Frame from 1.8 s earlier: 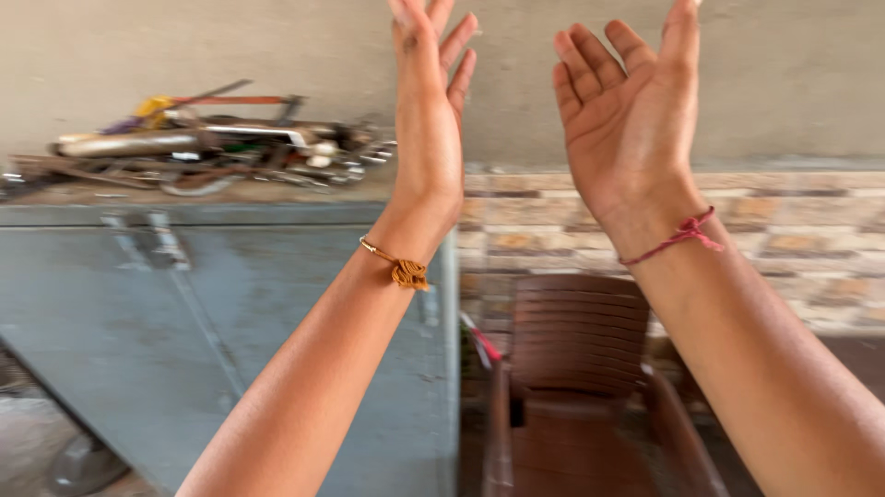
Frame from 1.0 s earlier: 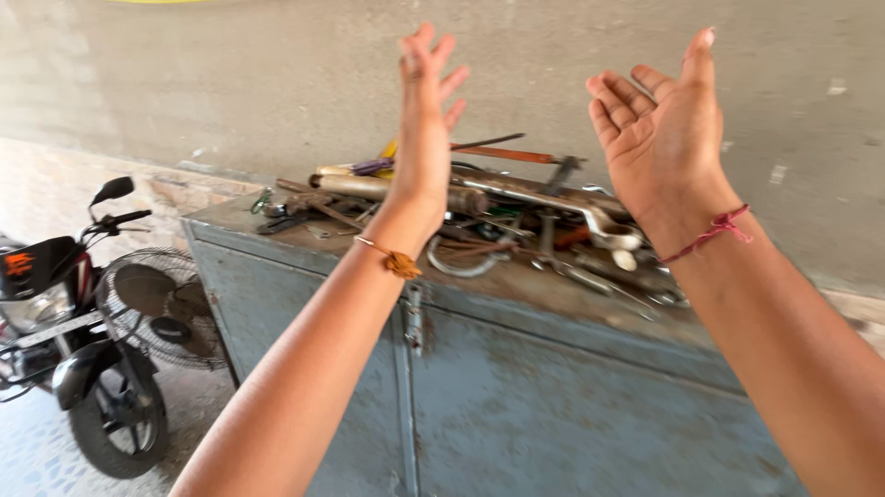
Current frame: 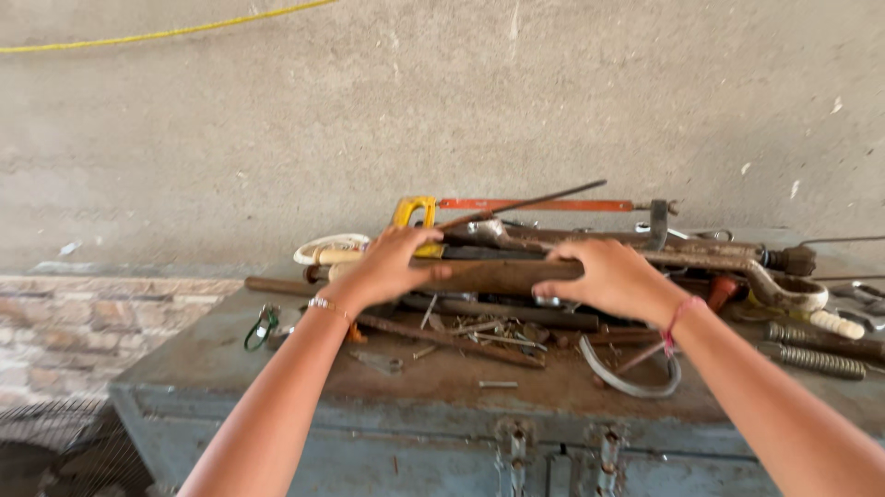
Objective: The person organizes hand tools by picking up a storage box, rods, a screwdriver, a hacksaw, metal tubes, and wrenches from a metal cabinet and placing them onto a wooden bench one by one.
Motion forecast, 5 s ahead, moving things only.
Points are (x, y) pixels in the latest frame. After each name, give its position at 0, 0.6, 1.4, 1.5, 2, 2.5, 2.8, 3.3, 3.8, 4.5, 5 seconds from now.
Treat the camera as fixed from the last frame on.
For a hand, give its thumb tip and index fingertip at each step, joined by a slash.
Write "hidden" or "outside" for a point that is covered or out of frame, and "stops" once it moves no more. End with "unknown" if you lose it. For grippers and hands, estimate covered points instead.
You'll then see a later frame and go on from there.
wooden roller with metal bolt end: (463, 276) (451, 267) (464, 224) (486, 217) (792, 219) hidden hidden hidden hidden hidden hidden
left hand: (449, 272)/(439, 234) (439, 287)/(439, 250) (450, 224)/(467, 192) (464, 220)/(485, 186) (605, 207)/(656, 157) outside outside outside outside unknown
right hand: (539, 292)/(553, 272) (563, 297)/(575, 251) (582, 272)/(582, 211) (609, 263)/(609, 200) (858, 247)/(861, 157) outside outside outside outside unknown

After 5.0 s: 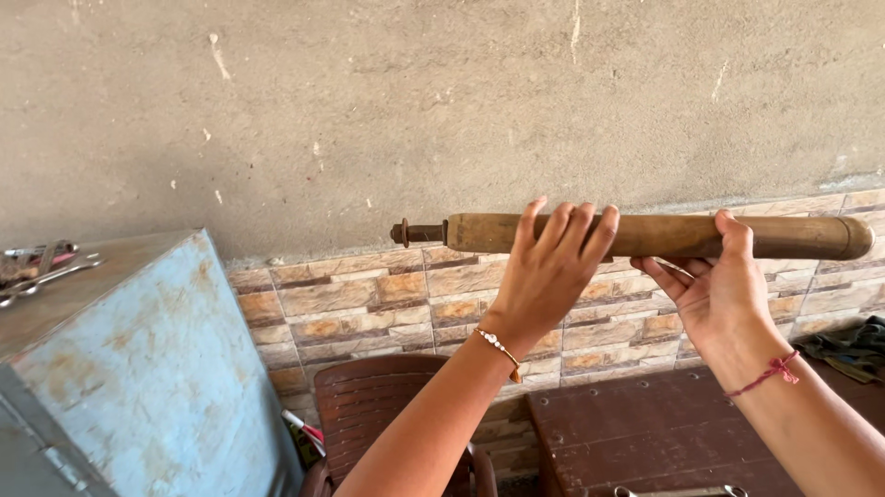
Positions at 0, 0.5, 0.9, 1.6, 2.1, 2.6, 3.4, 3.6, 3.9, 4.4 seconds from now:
wooden roller with metal bolt end: (636, 235) (725, 229) (792, 250) (798, 408) (746, 465) outside (731, 483) (731, 483) (731, 483) hidden
left hand: (582, 243)/(610, 207) (706, 321)/(724, 305) (719, 275)/(696, 276) (702, 440)/(686, 446) outside outside outside (656, 493)/(644, 489) (602, 447)/(583, 435) (420, 434)/(403, 412)
right hand: (719, 218)/(690, 234) (788, 208)/(756, 222) (821, 230)/(780, 245) (788, 421)/(772, 447) (749, 484)/outside outside outside (720, 458)/(705, 469) (681, 389)/(661, 394) (518, 350)/(497, 358)

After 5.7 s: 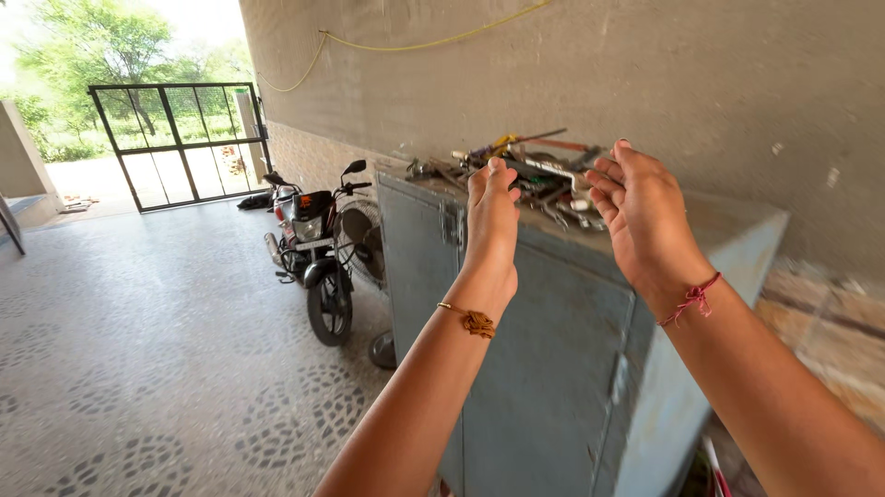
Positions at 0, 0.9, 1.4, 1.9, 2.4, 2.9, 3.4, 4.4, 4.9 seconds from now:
long purple-handled screwdriver: (514, 142) (514, 142) (529, 158) (522, 132) (523, 106) (547, 95) (596, 102) outside hidden
left hand: (496, 163)/(502, 162) (505, 123)/(508, 130) (505, 168)/(510, 157) (499, 138)/(501, 135) (499, 111)/(502, 108) (520, 100)/(526, 94) (539, 121)/(545, 111) (689, 258)/(707, 234) unknown
right hand: (626, 148)/(611, 150) (549, 119)/(562, 123) (542, 160)/(547, 153) (549, 139)/(553, 140) (557, 112)/(561, 110) (608, 101)/(612, 102) (669, 111)/(675, 113) outside unknown

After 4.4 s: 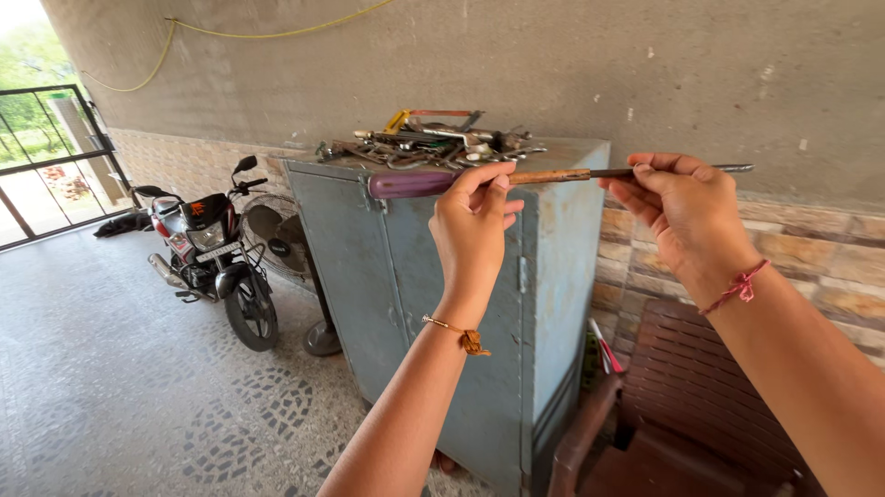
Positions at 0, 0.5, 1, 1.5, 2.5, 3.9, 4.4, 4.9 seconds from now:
long purple-handled screwdriver: (560, 175) outside outside outside outside outside hidden hidden
left hand: (501, 175)/(509, 164) (765, 242)/(761, 225) outside outside outside outside (679, 243)/(683, 227) (451, 143)/(464, 136)
right hand: (647, 166)/(633, 165) outside outside outside outside outside outside/(843, 251) (632, 137)/(597, 150)

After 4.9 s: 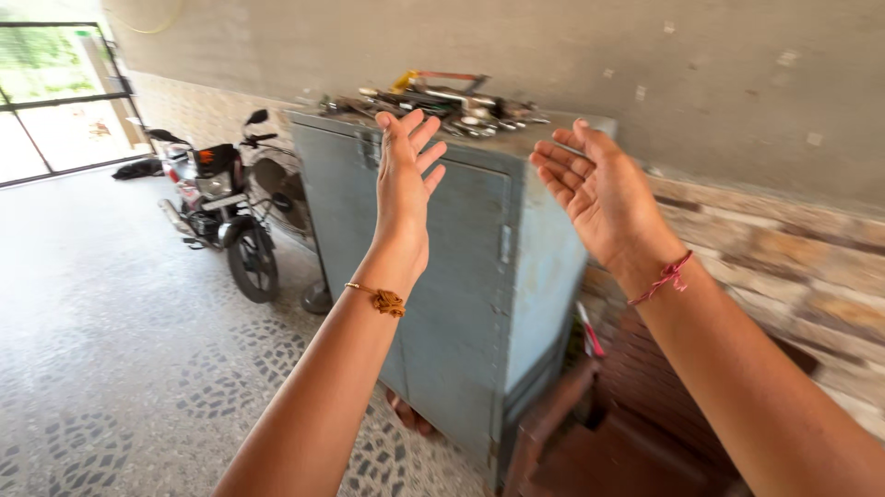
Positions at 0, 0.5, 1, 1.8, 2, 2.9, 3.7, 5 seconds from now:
large rusty offset ring wrench: (449, 95) (449, 95) (449, 95) (449, 95) (443, 116) (413, 58) (409, 62) (468, 249)
left hand: (383, 115)/(415, 109) (320, 67)/(349, 73) (347, 46)/(372, 53) (456, 131)/(461, 127) (452, 128)/(455, 124) (420, 62)/(415, 58) (408, 70)/(411, 56) (453, 239)/(460, 226)
right hand: (584, 125)/(555, 136) (478, 48)/(468, 60) (436, 45)/(440, 56) (454, 130)/(469, 122) (456, 132)/(470, 123) (450, 78)/(444, 64) (445, 73)/(459, 59) (599, 248)/(607, 218)

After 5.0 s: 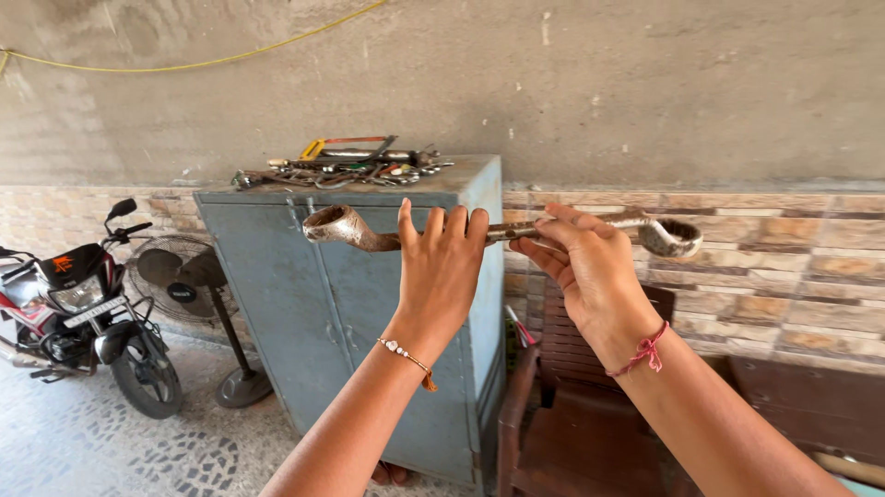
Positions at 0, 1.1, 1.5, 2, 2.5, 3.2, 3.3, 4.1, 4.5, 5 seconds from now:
large rusty offset ring wrench: (503, 232) outside outside outside outside outside outside outside outside hidden
left hand: (471, 240)/(475, 231) outside outside outside outside outside outside outside (861, 382)/(835, 373) (706, 271)/(665, 258)
right hand: (552, 225)/(547, 211) outside outside outside outside outside outside outside outside (780, 265)/(762, 251)

